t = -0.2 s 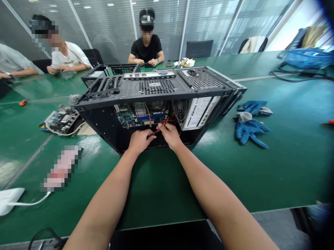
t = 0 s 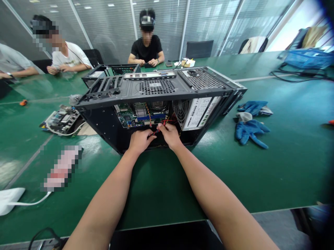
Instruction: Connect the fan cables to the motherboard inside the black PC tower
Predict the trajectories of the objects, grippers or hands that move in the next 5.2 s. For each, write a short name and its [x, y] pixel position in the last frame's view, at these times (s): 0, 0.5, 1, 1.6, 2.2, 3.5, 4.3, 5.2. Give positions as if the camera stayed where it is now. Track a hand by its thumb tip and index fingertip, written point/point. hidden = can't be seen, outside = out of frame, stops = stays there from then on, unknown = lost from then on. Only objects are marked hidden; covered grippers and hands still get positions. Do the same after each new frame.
left hand: [155, 137]/[152, 136] [154, 136]/[153, 135] [154, 136]/[152, 135] [147, 131]/[147, 129] [147, 130]/[147, 127] [153, 133]/[153, 137] [152, 134]/[151, 132] [147, 134]/[146, 132]
right hand: [159, 124]/[157, 129] [159, 124]/[158, 130] [159, 125]/[161, 133] [168, 132]/[172, 129] [170, 135]/[174, 135] [165, 129]/[176, 131] [160, 127]/[160, 133] [153, 129]/[155, 136]

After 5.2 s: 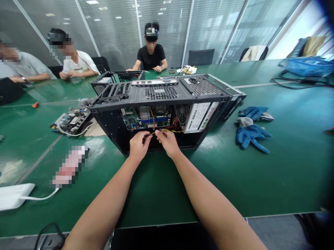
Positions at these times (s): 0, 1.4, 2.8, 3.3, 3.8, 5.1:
left hand: [151, 136]/[150, 134] [154, 140]/[154, 137] [154, 141]/[154, 139] stops

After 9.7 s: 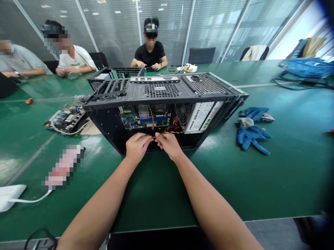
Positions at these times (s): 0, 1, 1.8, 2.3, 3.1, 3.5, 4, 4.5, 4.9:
left hand: [152, 139]/[151, 138] [152, 139]/[152, 140] [153, 141]/[153, 140] [152, 141]/[153, 140] [153, 140]/[154, 142] [152, 140]/[153, 145] [150, 138]/[151, 138] [151, 139]/[153, 141] [154, 141]/[153, 140]

